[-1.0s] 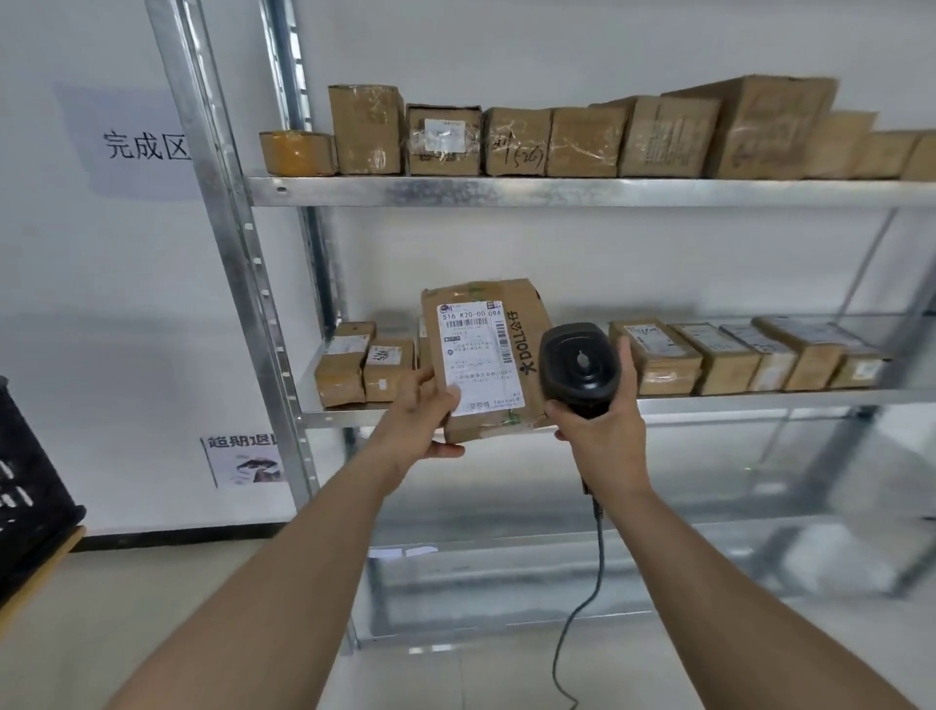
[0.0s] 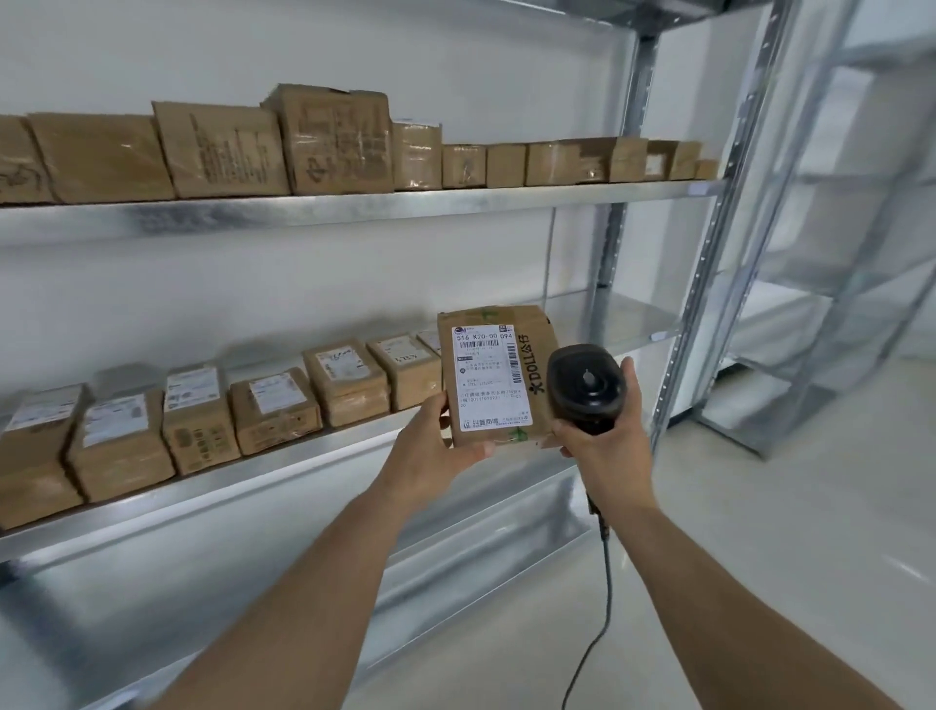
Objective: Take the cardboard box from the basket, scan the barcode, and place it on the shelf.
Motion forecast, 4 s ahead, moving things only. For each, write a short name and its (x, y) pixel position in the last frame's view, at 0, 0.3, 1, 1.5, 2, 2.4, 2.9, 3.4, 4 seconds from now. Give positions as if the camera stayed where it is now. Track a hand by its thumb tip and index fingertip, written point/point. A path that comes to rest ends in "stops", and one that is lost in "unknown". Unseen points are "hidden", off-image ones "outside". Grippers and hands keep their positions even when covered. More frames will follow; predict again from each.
cardboard box with white shipping label and black lettering: (499, 375) (587, 361) (605, 325) (586, 327) (569, 340) (554, 338) (553, 334) (547, 329) (547, 329)
black corded barcode scanner: (586, 395) (669, 375) (664, 324) (632, 319) (605, 323) (589, 323) (589, 322) (607, 311) (549, 319)
left hand: (494, 447)/(468, 396) (589, 416)/(575, 376) (600, 358)/(592, 331) (593, 344)/(577, 333) (580, 347)/(572, 343) (560, 349)/(556, 351) (562, 346)/(559, 352) (593, 326)/(574, 318) (558, 353)/(548, 335)
right hand: (551, 421)/(624, 356) (642, 393)/(706, 344) (647, 343)/(689, 301) (625, 335)/(642, 303) (604, 339)/(609, 311) (588, 338)/(591, 310) (587, 335)/(592, 308) (598, 326)/(609, 290) (552, 335)/(542, 294)

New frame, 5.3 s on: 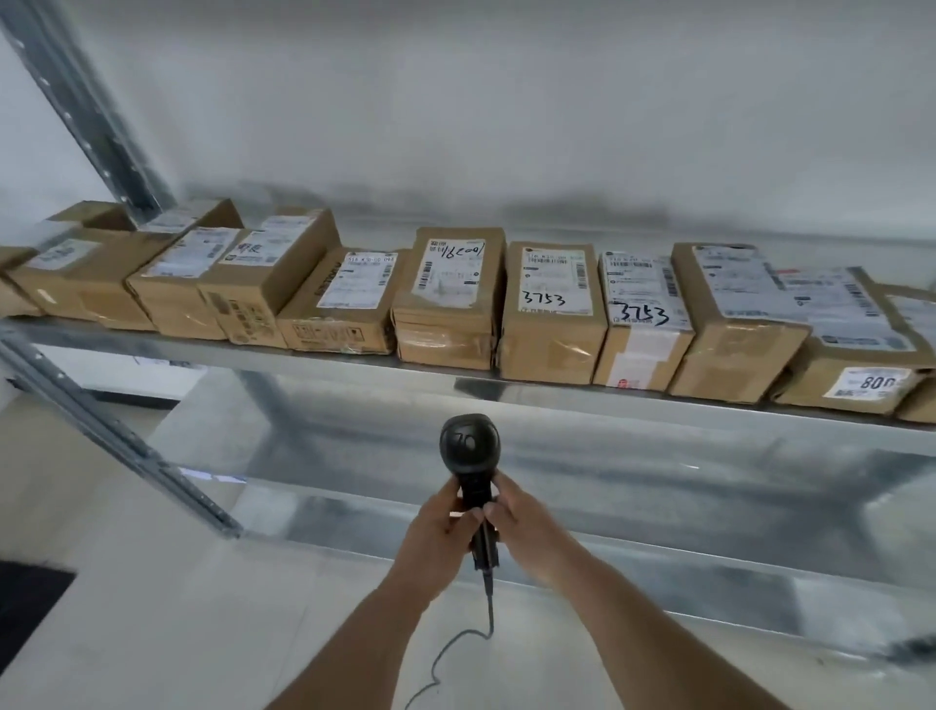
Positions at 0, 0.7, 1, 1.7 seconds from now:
left hand: (477, 507)/(485, 474) (466, 482)/(472, 455) (466, 466)/(473, 443) (467, 471)/(469, 444)
right hand: (483, 499)/(472, 465) (481, 475)/(474, 454) (475, 461)/(470, 444) (482, 465)/(476, 454)

